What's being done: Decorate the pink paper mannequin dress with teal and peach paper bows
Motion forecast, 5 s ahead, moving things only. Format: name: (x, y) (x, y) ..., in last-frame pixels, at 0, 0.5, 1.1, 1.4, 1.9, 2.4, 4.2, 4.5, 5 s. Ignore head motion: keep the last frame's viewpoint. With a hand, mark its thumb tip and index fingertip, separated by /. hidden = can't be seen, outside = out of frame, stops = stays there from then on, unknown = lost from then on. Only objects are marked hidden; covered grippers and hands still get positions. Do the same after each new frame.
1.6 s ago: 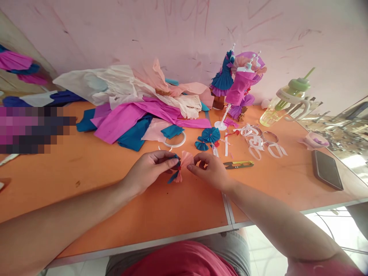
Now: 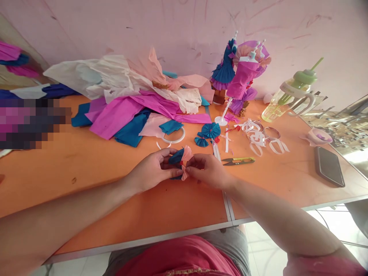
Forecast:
teal and peach paper bow: (181, 163) (177, 167) (176, 170) (176, 165) (180, 163) (184, 169) (179, 166) (178, 172) (175, 172)
left hand: (184, 170)/(183, 157) (184, 169)/(179, 163) (185, 176)/(181, 164) (184, 171)/(181, 160) (183, 169)/(183, 156) (181, 172)/(180, 155) (174, 157)/(175, 156) (181, 169)/(179, 160) (182, 173)/(180, 153)
right hand: (187, 170)/(187, 171) (189, 170)/(186, 164) (184, 173)/(182, 160) (184, 168)/(184, 157) (190, 165)/(187, 155) (192, 169)/(189, 165) (196, 170)/(192, 170) (194, 174)/(185, 173) (182, 170)/(185, 170)

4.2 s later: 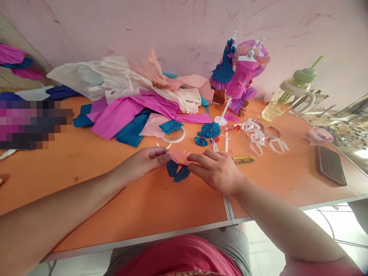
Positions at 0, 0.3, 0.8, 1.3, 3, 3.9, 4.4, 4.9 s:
teal and peach paper bow: (179, 165) (177, 170) (175, 171) (178, 171) (177, 177) (169, 169) (169, 166) (170, 166)
yellow thread snips: (241, 160) (241, 160) (241, 160) (241, 160) (241, 160) (232, 160) (230, 158) (196, 153)
left hand: (173, 155)/(175, 155) (180, 168)/(179, 159) (182, 171)/(180, 152) (185, 173)/(182, 153) (184, 171)/(182, 172) (178, 160)/(178, 168) (176, 155)/(178, 164) (175, 154)/(178, 163)
right hand: (195, 168)/(191, 168) (194, 173)/(184, 172) (181, 168)/(185, 168) (187, 166)/(185, 165) (188, 176)/(180, 163) (227, 160)/(228, 152) (240, 160)/(236, 162) (193, 157)/(192, 159)

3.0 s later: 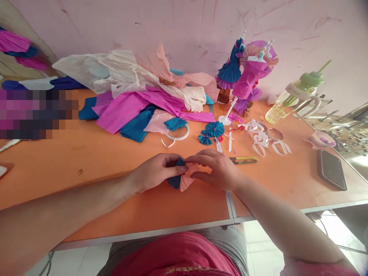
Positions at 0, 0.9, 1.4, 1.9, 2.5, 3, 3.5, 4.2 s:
teal and peach paper bow: (182, 174) (175, 166) (174, 163) (176, 163) (180, 166) (181, 169) (180, 170) (185, 168)
yellow thread snips: (243, 160) (236, 160) (234, 158) (203, 151) (193, 161) (192, 160) (195, 154) (247, 147)
left hand: (190, 168)/(187, 170) (184, 158)/(183, 165) (182, 153)/(183, 161) (182, 152)/(183, 161) (186, 156)/(188, 164) (188, 160)/(188, 170) (187, 159)/(189, 168) (192, 171)/(188, 164)
right hand: (193, 174)/(186, 161) (231, 160)/(232, 152) (243, 161)/(240, 162) (199, 155)/(197, 157) (191, 162)/(196, 171) (189, 164)/(193, 170) (197, 156)/(197, 159) (189, 166)/(191, 163)

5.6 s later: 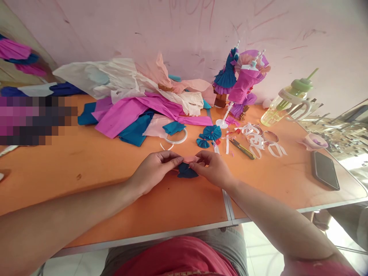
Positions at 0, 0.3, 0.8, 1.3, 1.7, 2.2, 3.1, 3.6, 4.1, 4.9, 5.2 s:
teal and peach paper bow: (187, 166) (184, 167) (186, 172) (187, 174) (183, 166) (185, 161) (190, 162) (192, 163) (187, 179) (182, 166) (182, 164)
left hand: (185, 158)/(183, 161) (189, 169)/(187, 164) (189, 174)/(187, 171) (189, 175)/(188, 172) (188, 167)/(188, 165) (184, 162)/(183, 159) (188, 166)/(182, 151) (187, 165)/(186, 164) (189, 173)/(188, 173) (186, 166)/(184, 165) (186, 165)/(184, 162)
right hand: (191, 164)/(194, 164) (188, 164)/(191, 166) (186, 167)/(189, 162) (190, 165)/(192, 166) (192, 167)/(196, 167) (192, 165)/(195, 163) (188, 163)/(188, 161) (190, 161)/(194, 162) (187, 184)/(191, 163) (191, 168)/(190, 152) (189, 172)/(189, 151)

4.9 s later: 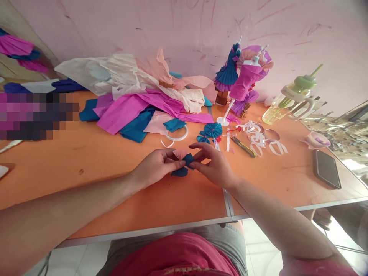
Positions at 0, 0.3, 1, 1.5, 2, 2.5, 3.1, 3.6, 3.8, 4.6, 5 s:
teal and peach paper bow: (182, 162) (182, 160) (182, 161) (181, 163) (181, 165) (179, 163) (174, 157) stops
yellow thread snips: (244, 146) (244, 146) (244, 146) (244, 146) (244, 146) (244, 146) (241, 144) (252, 146) (252, 141) (204, 144) (190, 157)
left hand: (187, 162)/(185, 161) (186, 161)/(184, 158) (186, 157)/(185, 158) (186, 161)/(184, 161) (188, 170)/(187, 163) (187, 164)/(186, 162) (179, 155)/(178, 155) (177, 152)/(176, 151) (177, 152)/(176, 152) (177, 151)/(175, 152) (179, 153)/(176, 156)
right hand: (191, 164)/(191, 148) (189, 167)/(189, 147) (191, 167)/(188, 153) (188, 170)/(186, 158) (192, 165)/(189, 163) (194, 165)/(189, 163) (245, 149)/(249, 149) (252, 149)/(258, 146) (255, 146)/(253, 143) (209, 147)/(201, 149) (190, 163)/(189, 164)

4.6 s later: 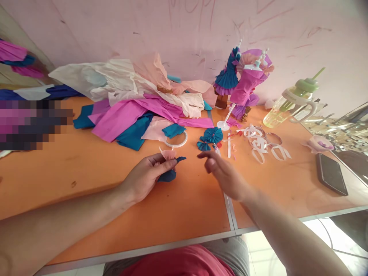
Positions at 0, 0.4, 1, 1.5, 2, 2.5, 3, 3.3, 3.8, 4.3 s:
teal and peach paper bow: (170, 164) (171, 167) (173, 169) (176, 165) (179, 170) (182, 175) (184, 169) (183, 169) (184, 172) (187, 168)
yellow thread snips: (205, 156) (190, 171) (192, 170) (223, 149) (247, 157) stops
left hand: (176, 161)/(174, 162) (178, 164)/(175, 166) (181, 166)/(177, 171) (179, 167)/(182, 158) (185, 169)/(184, 167) (186, 173)/(184, 171) (183, 168)/(177, 174) (187, 172)/(185, 161) (188, 177)/(188, 170) (188, 172)/(186, 168)
right hand: (210, 158)/(201, 158) (190, 175)/(189, 174) (187, 176)/(190, 176) (217, 153)/(223, 150) (195, 168)/(196, 168) (190, 172)/(192, 166) (191, 171)/(192, 159) (190, 169)/(193, 169) (187, 168)/(193, 172) (189, 169)/(193, 166)

